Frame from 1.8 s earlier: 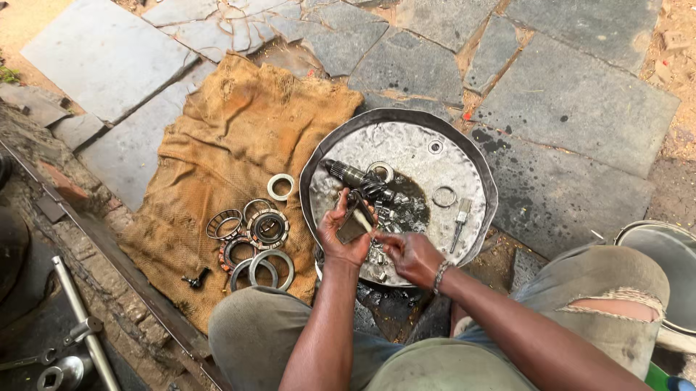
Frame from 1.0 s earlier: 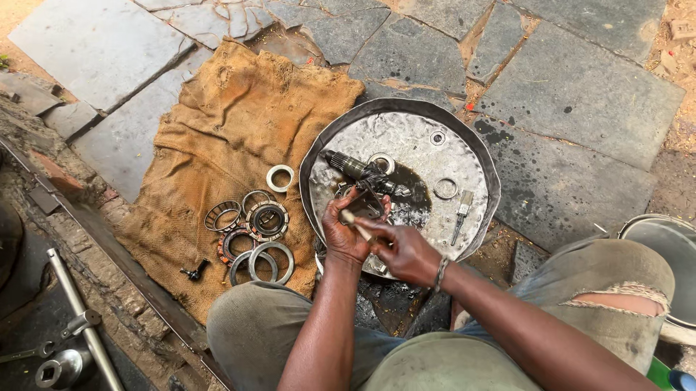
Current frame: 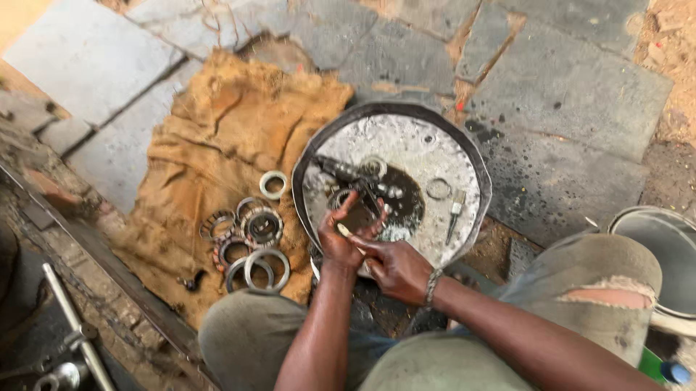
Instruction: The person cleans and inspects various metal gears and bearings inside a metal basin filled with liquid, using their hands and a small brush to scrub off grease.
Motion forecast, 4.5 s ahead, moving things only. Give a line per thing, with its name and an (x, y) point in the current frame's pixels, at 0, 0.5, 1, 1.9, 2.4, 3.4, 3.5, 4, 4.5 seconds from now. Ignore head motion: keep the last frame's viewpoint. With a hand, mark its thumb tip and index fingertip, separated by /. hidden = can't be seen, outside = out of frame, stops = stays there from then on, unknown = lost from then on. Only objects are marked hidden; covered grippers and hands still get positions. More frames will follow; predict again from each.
small thin-handled brush: (350, 237) (376, 221) (371, 236) (382, 210) (385, 212) (387, 219) (383, 221) (376, 210) (417, 244)
metal bracket with long bolt: (361, 211) (361, 215) (360, 226) (371, 220) (374, 219) (373, 225) (372, 226) (378, 235) (380, 231)
left hand: (343, 216)/(358, 194) (353, 215)/(358, 195) (358, 211)/(359, 211) (374, 220)/(368, 198) (375, 220)/(368, 197) (366, 217)/(372, 201) (368, 216)/(375, 200) (380, 223)/(373, 204) (381, 212)/(372, 196)
right hand: (377, 258)/(357, 234) (401, 244)/(380, 221) (406, 240)/(367, 237) (409, 228)/(384, 214) (396, 240)/(389, 216) (410, 235)/(391, 221) (412, 244)/(390, 230) (393, 229)/(379, 213) (402, 245)/(403, 233)

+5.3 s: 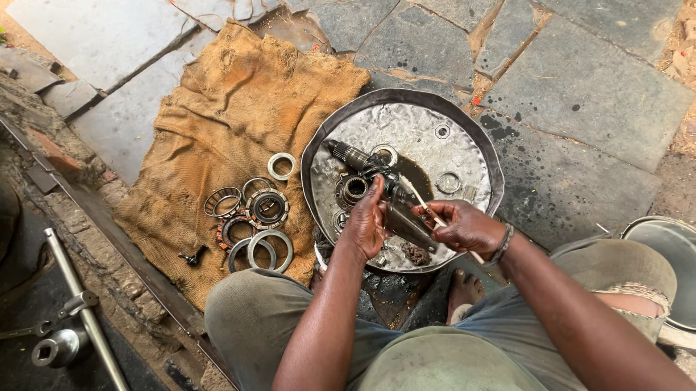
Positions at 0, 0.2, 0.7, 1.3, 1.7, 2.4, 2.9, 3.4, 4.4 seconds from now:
small thin-handled brush: (435, 216) (432, 199) (392, 209) (383, 214) (386, 208) (386, 207) (402, 196) (406, 189) (384, 208)
metal bracket with long bolt: (405, 220) (405, 223) (391, 205) (387, 201) (387, 197) (376, 193) (378, 200) (380, 202) (384, 213)
left hand: (375, 182)/(391, 193) (391, 191)/(395, 197) (366, 191)/(375, 196) (360, 190)/(366, 194) (351, 189)/(362, 187) (336, 184)/(357, 191) (341, 186)/(358, 196) (345, 188)/(359, 197) (361, 193)/(378, 194)
right hand: (431, 239)/(413, 216) (434, 224)/(426, 209) (407, 231)/(400, 212) (403, 233)/(392, 218) (400, 230)/(387, 205) (397, 229)/(387, 207) (410, 225)/(401, 210) (419, 219)/(408, 205) (412, 235)/(385, 212)

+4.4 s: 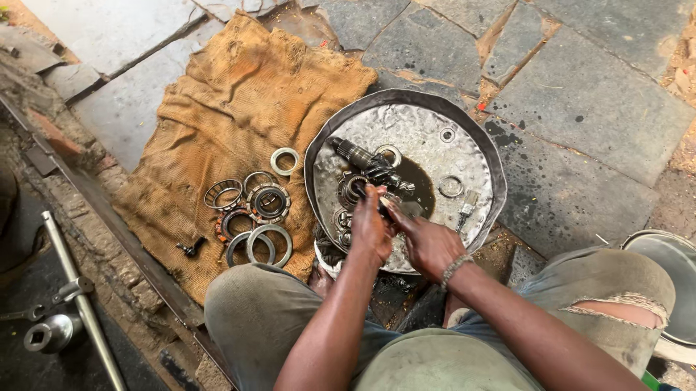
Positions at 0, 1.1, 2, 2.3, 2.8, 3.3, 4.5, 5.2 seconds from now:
metal bracket with long bolt: (389, 212) (389, 202) (380, 190) (380, 193) (381, 200) (382, 200) (382, 203) (384, 210)
left hand: (367, 191)/(383, 193) (360, 192)/(376, 194) (345, 184)/(369, 186) (354, 181)/(373, 182) (354, 185)/(373, 185) (350, 188)/(371, 186) (369, 188)/(377, 192) (375, 196)/(382, 200)
right hand: (417, 235)/(390, 211) (406, 239)/(402, 226) (407, 240)/(399, 228) (408, 219)/(404, 212) (407, 229)/(392, 209) (403, 231)/(398, 213) (407, 224)/(397, 206) (398, 217)/(392, 198)

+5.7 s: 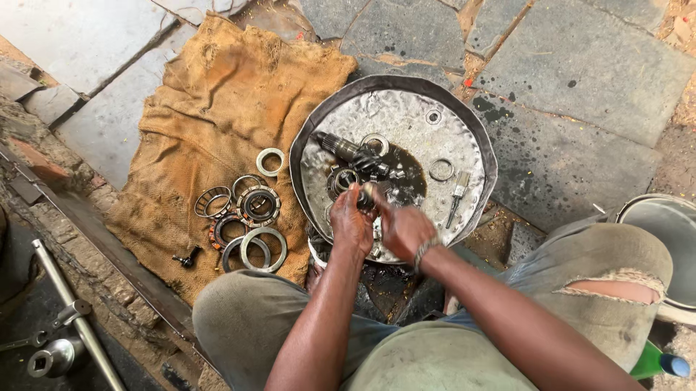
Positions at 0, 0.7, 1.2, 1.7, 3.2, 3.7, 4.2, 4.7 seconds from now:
small thin-handled brush: (371, 191) (378, 228) (397, 201) (382, 208) (404, 196) (417, 180) stops
left hand: (354, 185)/(360, 190) (355, 190)/(362, 192) (353, 183)/(349, 186) (351, 185)/(354, 185) (375, 212)/(368, 206) (372, 213)/(363, 205) (374, 213)/(366, 205) (375, 209)/(367, 200)
right hand: (389, 220)/(379, 200) (382, 239)/(373, 222) (409, 223)/(399, 204) (392, 223)/(381, 208) (400, 231)/(397, 234) (398, 220)/(400, 217) (403, 244)/(396, 231) (418, 223)/(409, 216)

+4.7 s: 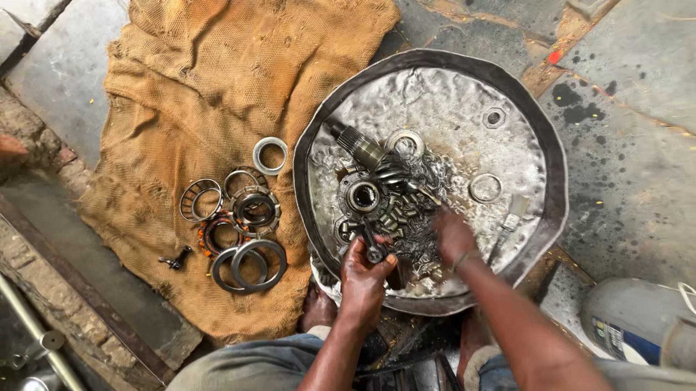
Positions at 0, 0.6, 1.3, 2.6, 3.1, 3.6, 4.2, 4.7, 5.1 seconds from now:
metal bracket with long bolt: (382, 258) (397, 291) (391, 315) (420, 345) (427, 360) (399, 347) (380, 335) (378, 371) (391, 310)
dark brown scrubbing wad: hidden (443, 257) (422, 240) (462, 280) (463, 294) (465, 297) (411, 303) (406, 304) (435, 299)
left hand: (394, 257)/(384, 241) (410, 257)/(392, 218) (406, 256)/(384, 218) (396, 255)/(404, 238) (405, 264)/(413, 243) (380, 242)/(387, 232) (362, 250)/(353, 225) (363, 257)/(378, 248) (345, 234)/(349, 219)
right hand: (439, 235)/(430, 222) (447, 228)/(428, 209) (412, 240)/(406, 221) (450, 261)/(448, 245) (451, 271)/(446, 264) (462, 265)/(448, 260) (424, 301)/(423, 277) (402, 308)/(395, 281) (421, 305)/(422, 290)

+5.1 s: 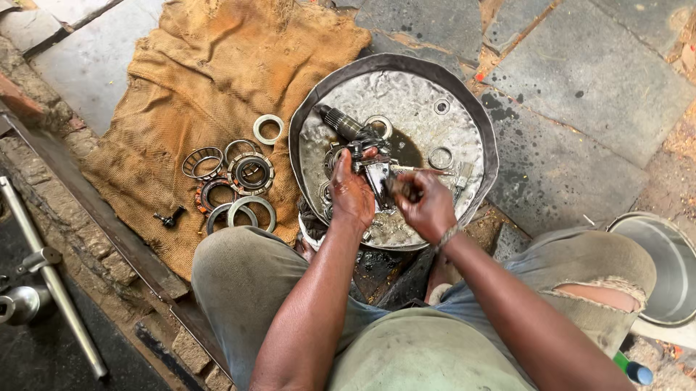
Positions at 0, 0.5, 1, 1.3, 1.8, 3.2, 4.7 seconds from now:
metal bracket with long bolt: (377, 178) (376, 174) (396, 190) (407, 208) (300, 198) (209, 251) (209, 251)
dark brown scrubbing wad: (405, 190) (418, 208) (413, 213) (423, 219) hidden hidden (398, 242)
left hand: (345, 153)/(346, 154) (332, 153)/(352, 146) (358, 168)/(361, 174) (354, 170)/(354, 172) (326, 144)/(325, 143) (332, 175)/(335, 179) (353, 184)/(352, 195)
right hand: (396, 195)/(396, 185) (409, 208)/(409, 201) (411, 212)/(407, 204) (417, 214)/(418, 212) (332, 198)/(333, 202) (402, 221)/(410, 212) (398, 210)/(404, 204)

